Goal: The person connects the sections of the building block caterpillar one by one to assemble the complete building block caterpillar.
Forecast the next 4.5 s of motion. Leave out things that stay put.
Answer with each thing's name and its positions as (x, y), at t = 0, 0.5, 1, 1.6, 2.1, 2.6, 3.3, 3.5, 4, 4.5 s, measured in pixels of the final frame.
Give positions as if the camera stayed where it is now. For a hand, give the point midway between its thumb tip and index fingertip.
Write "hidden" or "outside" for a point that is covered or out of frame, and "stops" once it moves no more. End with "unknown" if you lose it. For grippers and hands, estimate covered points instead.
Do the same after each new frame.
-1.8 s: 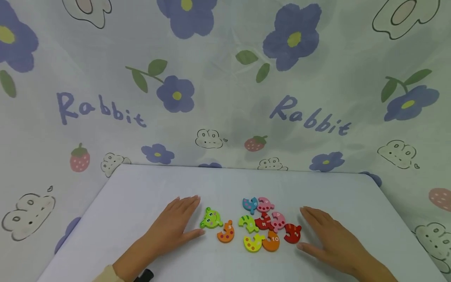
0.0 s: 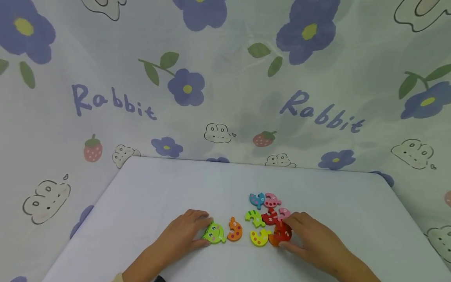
green caterpillar head block: (214, 233) (208, 239) (206, 241) stops
red number 2 block: (283, 231) (252, 235) (225, 247) (225, 257) (219, 247) (220, 246) (220, 248) (219, 249) (217, 251) (216, 251)
orange dotted number 3 block: (235, 231) (235, 231) (235, 231) (235, 231) (235, 231) (235, 231) (230, 228) (231, 228) (232, 231) (232, 241)
left hand: (205, 235) (198, 241) stops
right hand: (278, 240) (247, 242) (221, 251) (217, 265) (210, 254) (213, 255) (225, 237) (228, 234) (226, 236) (223, 247)

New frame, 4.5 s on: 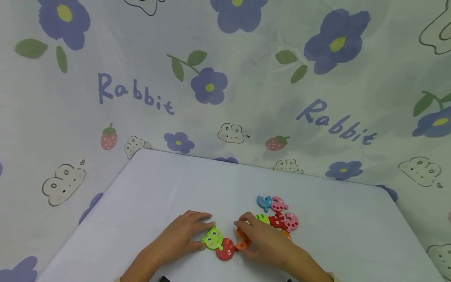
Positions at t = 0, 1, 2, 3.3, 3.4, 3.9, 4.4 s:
green caterpillar head block: (213, 238) (213, 239) (210, 233) (210, 232) (210, 232) (211, 227) (211, 227)
red number 2 block: (225, 249) (225, 252) (216, 247) (215, 247) (215, 247) (216, 243) (215, 241)
orange dotted number 3 block: (243, 240) (239, 253) (228, 252) (229, 251) (229, 251) (227, 249) (227, 247)
right hand: (232, 245) (229, 258) (220, 257) (266, 230) (267, 229) (260, 228) (263, 228)

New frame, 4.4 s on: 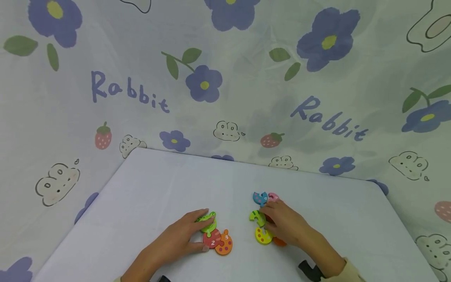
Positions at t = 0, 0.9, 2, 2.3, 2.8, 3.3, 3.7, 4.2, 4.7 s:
pink dotted number 4 block: (273, 197) (273, 197) (274, 200) (273, 201) (274, 200) (239, 225) (231, 230) stops
right hand: (258, 224) (271, 220) (270, 202) (274, 202) (268, 206) (233, 228) (224, 236) stops

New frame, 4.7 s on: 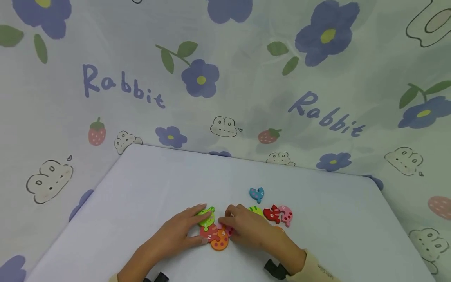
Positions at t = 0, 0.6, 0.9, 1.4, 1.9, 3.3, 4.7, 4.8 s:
orange dotted number 3 block: (220, 240) (212, 242) stops
green striped block: (256, 211) (256, 211) (256, 211) (254, 213) (252, 211) (232, 228) (232, 224) (232, 224)
right hand: (220, 234) (215, 240) (220, 235) (250, 218) (247, 216) (223, 234) (251, 199) (251, 202)

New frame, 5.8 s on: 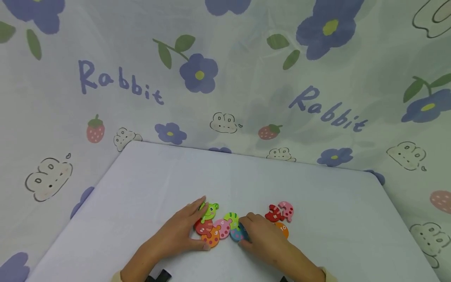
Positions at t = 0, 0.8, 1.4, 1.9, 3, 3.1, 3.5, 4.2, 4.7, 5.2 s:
yellow dotted block: hidden hidden (261, 228) (260, 232) (248, 244) stops
right hand: (235, 239) (244, 232) (258, 235) (253, 239) (239, 250) (240, 250) (240, 249) (271, 215) (271, 216) (266, 219)

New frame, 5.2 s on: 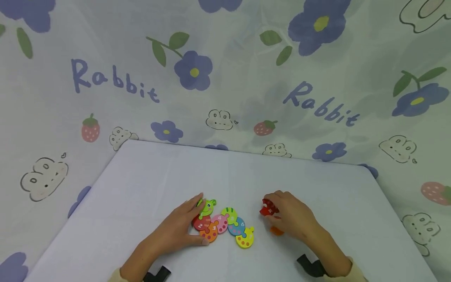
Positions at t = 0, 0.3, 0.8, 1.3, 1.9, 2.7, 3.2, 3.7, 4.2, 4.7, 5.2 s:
red striped number 8 block: (268, 208) (258, 222) (255, 231) stops
pink dotted number 9 block: (282, 203) (282, 203) (282, 203) (281, 201) (280, 198) (267, 213) (267, 221) (265, 225) stops
right hand: (262, 213) (252, 229) (248, 236) (265, 214) (274, 203) (263, 221) (262, 229) (260, 233) (263, 233) (276, 237) (267, 241)

